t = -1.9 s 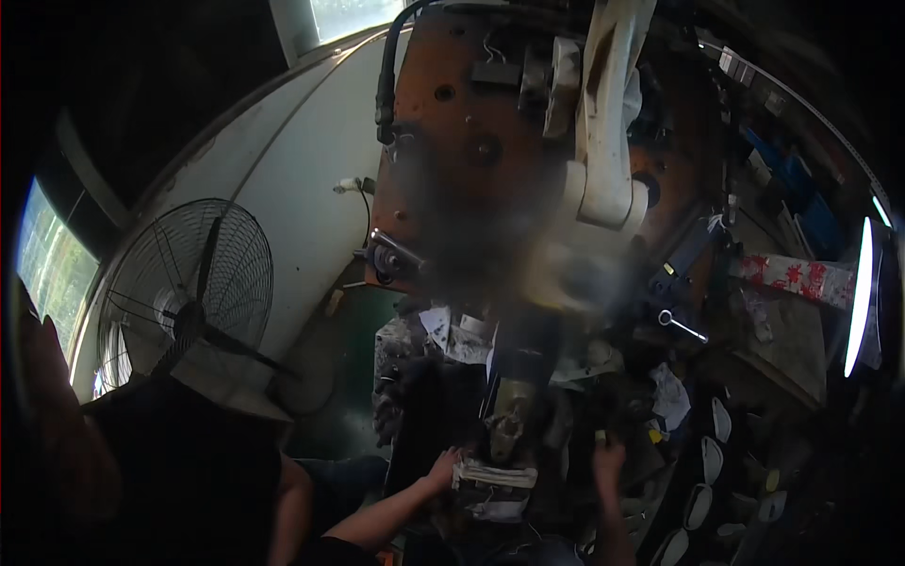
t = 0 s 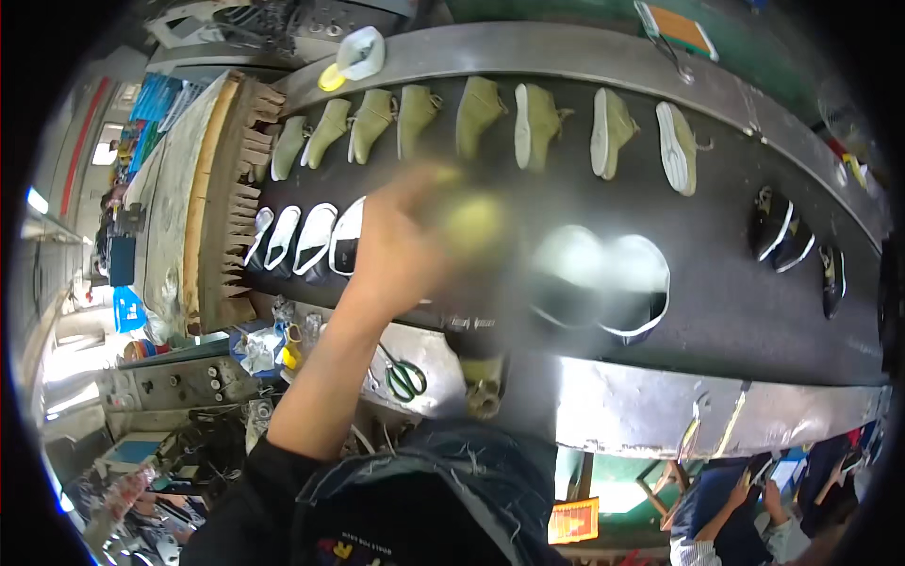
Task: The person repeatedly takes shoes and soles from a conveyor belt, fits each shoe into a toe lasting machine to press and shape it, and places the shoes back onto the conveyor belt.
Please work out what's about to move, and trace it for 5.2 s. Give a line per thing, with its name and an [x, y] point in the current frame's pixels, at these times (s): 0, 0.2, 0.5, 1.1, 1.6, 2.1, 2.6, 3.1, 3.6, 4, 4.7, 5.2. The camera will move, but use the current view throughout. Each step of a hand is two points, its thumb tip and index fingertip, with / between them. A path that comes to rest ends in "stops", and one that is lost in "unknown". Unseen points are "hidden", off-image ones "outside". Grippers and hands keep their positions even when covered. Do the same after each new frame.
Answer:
black shoe on a last: [477, 318] [556, 255] [700, 133] [759, 227] stops
green shoe last: [677, 147] [677, 147] [677, 147] [677, 147] [670, 156] [610, 242] [580, 246] [359, 430] [287, 548] [279, 550] stops
black shoe upper with white insole: [632, 286] [632, 286] [632, 286] [632, 286] [632, 286] [644, 303] [566, 304] [342, 400] [271, 524] [263, 532] stops
left hand: [477, 212]/[461, 192] [556, 156]/[540, 146] [706, 144]/[687, 126] [697, 178]/[674, 147] [649, 179]/[651, 153] [584, 274]/[580, 239] [512, 290]/[519, 257] [255, 412]/[263, 404] [236, 540]/[242, 530] [267, 549]/[267, 544] stops

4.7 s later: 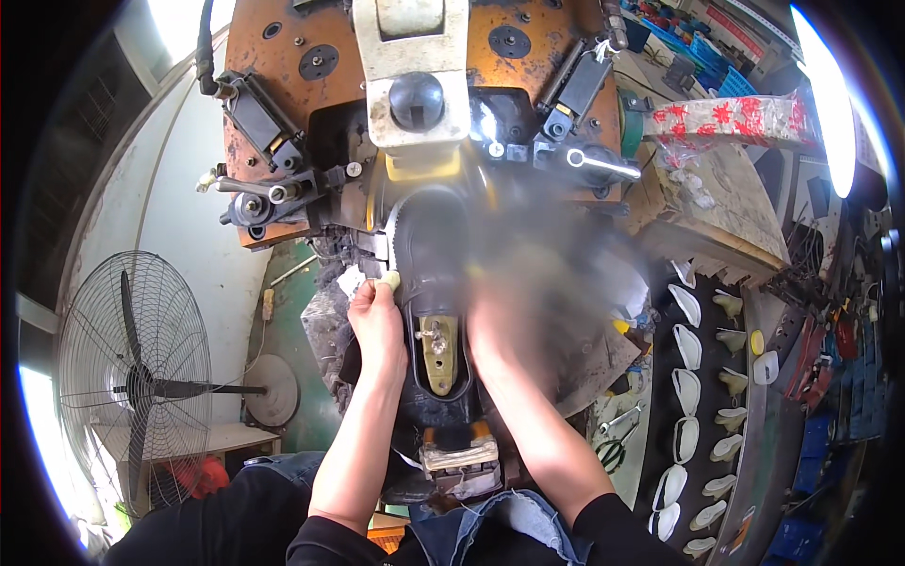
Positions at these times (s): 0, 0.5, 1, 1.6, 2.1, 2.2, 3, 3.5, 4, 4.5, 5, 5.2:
green shoe last: [438, 351] [435, 350] [435, 352] [432, 349] [440, 352] [447, 355] [447, 355] [463, 548] hidden hidden hidden hidden
black shoe upper with white insole: [431, 276] [431, 273] [433, 277] [431, 274] [434, 279] [441, 282] [441, 282] [418, 452] [650, 510] outside outside outside
green shoe last: [710, 551] [710, 551] [710, 551] [710, 551] [710, 551] [710, 551] [710, 551] [710, 551] [710, 551] [710, 551] outside outside
left hand: [390, 278]/[398, 284] [390, 274]/[394, 272] [389, 277]/[399, 276] [387, 294]/[403, 297] [390, 298]/[402, 301] [367, 314]/[375, 317] [404, 429]/[389, 431] [424, 421]/[434, 380] [704, 508]/[702, 501] outside [678, 565]/[679, 560] [682, 557]/[684, 556]
right hand: [481, 271]/[468, 282] [479, 272]/[463, 282] [478, 274]/[466, 287] [473, 284]/[460, 294] [481, 286]/[473, 297] [517, 292]/[515, 295] [548, 346]/[551, 339] [561, 486]/[552, 418] [646, 537]/[663, 513] outside outside outside

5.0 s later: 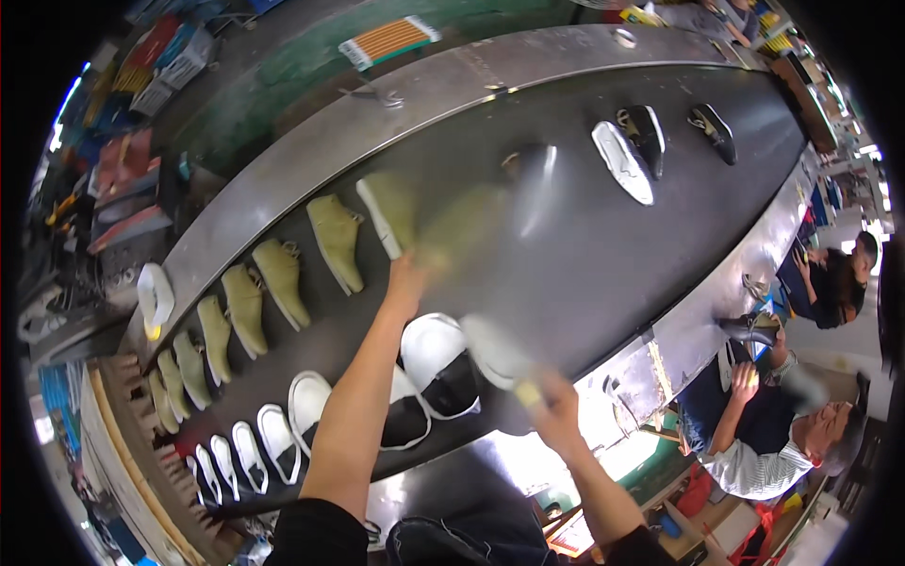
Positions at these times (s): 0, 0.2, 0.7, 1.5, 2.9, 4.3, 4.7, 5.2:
green shoe last: [460, 226] [434, 328] outside outside outside hidden hidden hidden
black shoe upper with white insole: [502, 365] [467, 365] [337, 550] outside outside [449, 412] [536, 179] [536, 179]
green shoe last: [387, 212] [387, 212] [387, 212] [387, 212] [387, 212] [387, 212] [440, 180] [440, 315]
black shoe upper with white insole: [440, 364] [440, 364] [440, 364] [440, 364] [440, 364] [440, 364] [543, 346] [443, 374]
left hand: [436, 262]/[431, 245] [398, 390]/[399, 360] outside outside outside [401, 399]/[383, 378] [469, 205]/[449, 193] [401, 376]/[399, 334]
right hand: [521, 384]/[527, 374] [528, 335]/[518, 333] [328, 553]/[331, 550] outside outside [520, 402]/[526, 386] [555, 405]/[554, 398] [520, 337]/[510, 333]

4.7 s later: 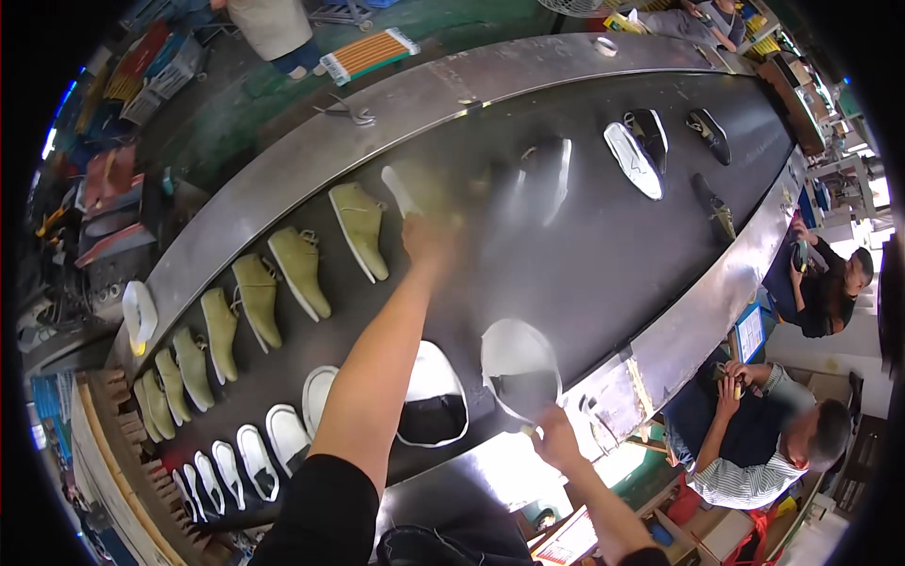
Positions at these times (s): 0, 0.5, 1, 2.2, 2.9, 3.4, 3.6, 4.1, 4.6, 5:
green shoe last: [417, 201] [426, 324] [383, 525] outside outside outside outside outside stops
black shoe upper with white insole: [519, 368] [427, 382] [327, 547] outside stops
left hand: [446, 226]/[426, 214] [375, 398]/[373, 357] outside outside stops
right hand: [533, 425]/[532, 419] [487, 363]/[479, 358] [342, 541]/[337, 539] outside stops

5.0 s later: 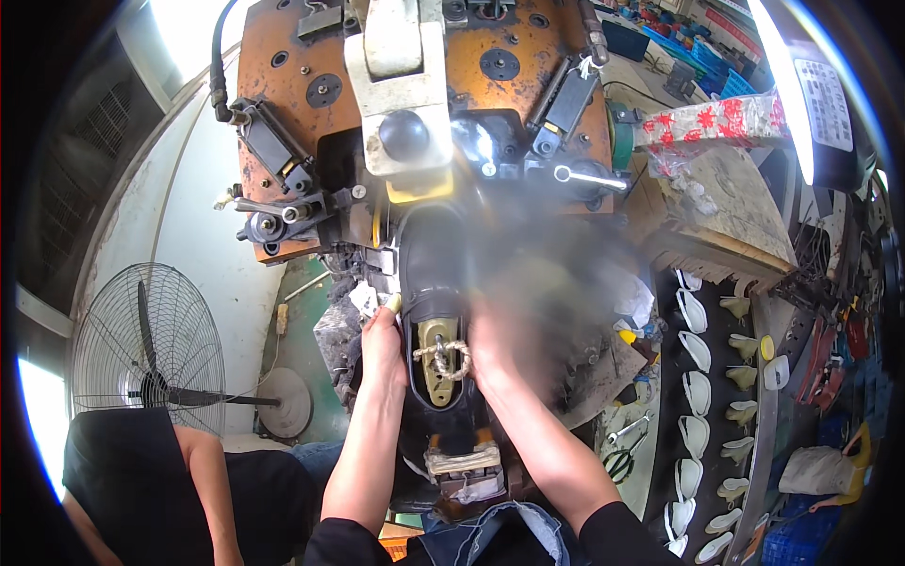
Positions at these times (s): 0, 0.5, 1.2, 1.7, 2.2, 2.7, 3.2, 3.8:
black shoe upper with white insole: [433, 286] [433, 288] [432, 287] [432, 299] [432, 299] [627, 452] outside outside
left hand: [394, 301]/[405, 296] [390, 302]/[403, 297] [390, 304]/[402, 307] [415, 438]/[401, 428] [396, 497]/[378, 473] [667, 407]/[651, 391] outside outside
right hand: [469, 293]/[464, 305] [470, 293]/[465, 304] [471, 292]/[470, 311] [569, 352]/[566, 351] [574, 328]/[570, 327] [613, 500]/[610, 442] outside outside

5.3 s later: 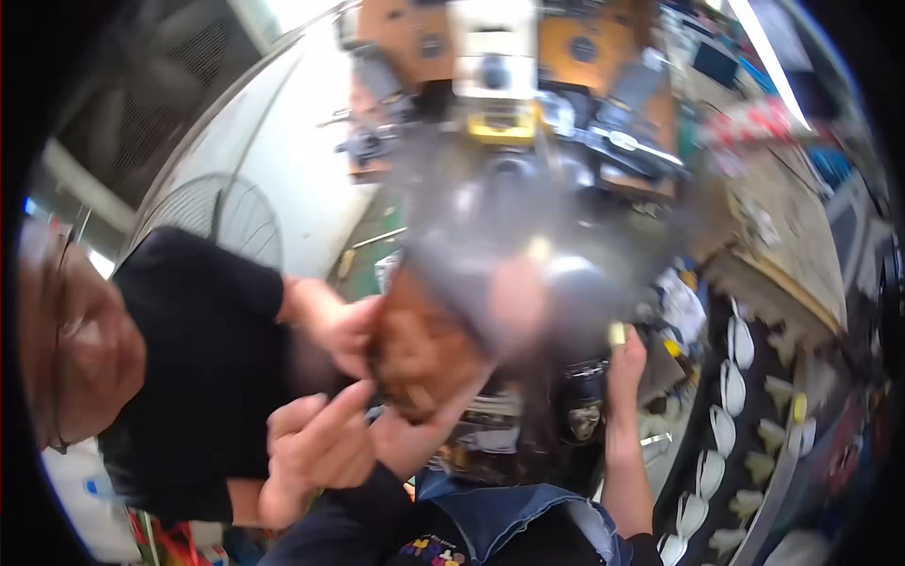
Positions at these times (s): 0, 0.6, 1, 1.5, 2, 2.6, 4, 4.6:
green shoe last: [583, 417] [557, 416] [536, 414] [531, 415] [538, 383] [486, 290] [489, 294] [475, 296]
black shoe upper with white insole: [575, 340] [568, 389] [567, 375] [563, 373] [530, 313] [493, 245] [491, 242] [484, 247]
left hand: [492, 287]/[491, 307] [408, 337]/[465, 351] [387, 306]/[462, 348] [374, 282]/[442, 325] [450, 276]/[472, 285] [454, 217]/[462, 228] [451, 242]/[462, 248] [445, 251]/[456, 260]
right hand: [609, 324]/[600, 332] [581, 304]/[574, 300] [583, 304]/[580, 314] [583, 308]/[583, 319] [569, 287]/[564, 293] [543, 247]/[537, 253] [531, 265]/[524, 262] [545, 267]/[542, 269]

